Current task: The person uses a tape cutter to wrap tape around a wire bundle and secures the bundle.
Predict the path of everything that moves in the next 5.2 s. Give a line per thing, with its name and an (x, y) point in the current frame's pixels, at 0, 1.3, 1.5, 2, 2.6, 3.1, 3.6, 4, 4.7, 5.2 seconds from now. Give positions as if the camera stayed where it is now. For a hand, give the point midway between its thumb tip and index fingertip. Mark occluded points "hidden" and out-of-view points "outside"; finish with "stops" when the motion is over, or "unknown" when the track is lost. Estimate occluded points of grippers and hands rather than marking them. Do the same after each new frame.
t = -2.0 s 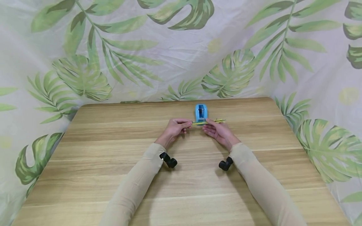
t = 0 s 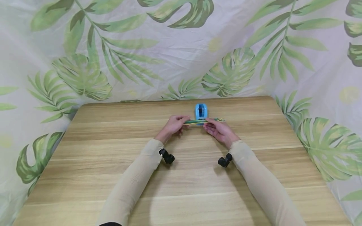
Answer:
left hand: (183, 117) (185, 121) (184, 121) (184, 122) (185, 121) (187, 111) (192, 116) stops

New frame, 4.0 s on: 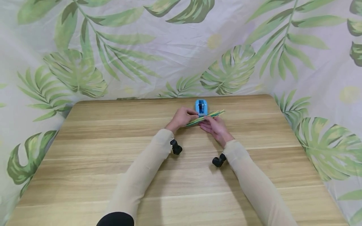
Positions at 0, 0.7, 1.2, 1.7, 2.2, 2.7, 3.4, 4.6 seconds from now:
green and yellow wire bundle: (204, 118) (203, 118) (203, 118) (204, 118) (204, 118) (204, 119) (204, 119) (196, 118)
left hand: (192, 116) (193, 115) (193, 114) (195, 114) (195, 114) (195, 113) (189, 109) (178, 119)

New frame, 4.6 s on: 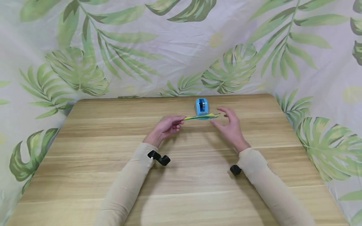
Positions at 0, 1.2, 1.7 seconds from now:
right hand: (204, 116) (193, 121) unknown

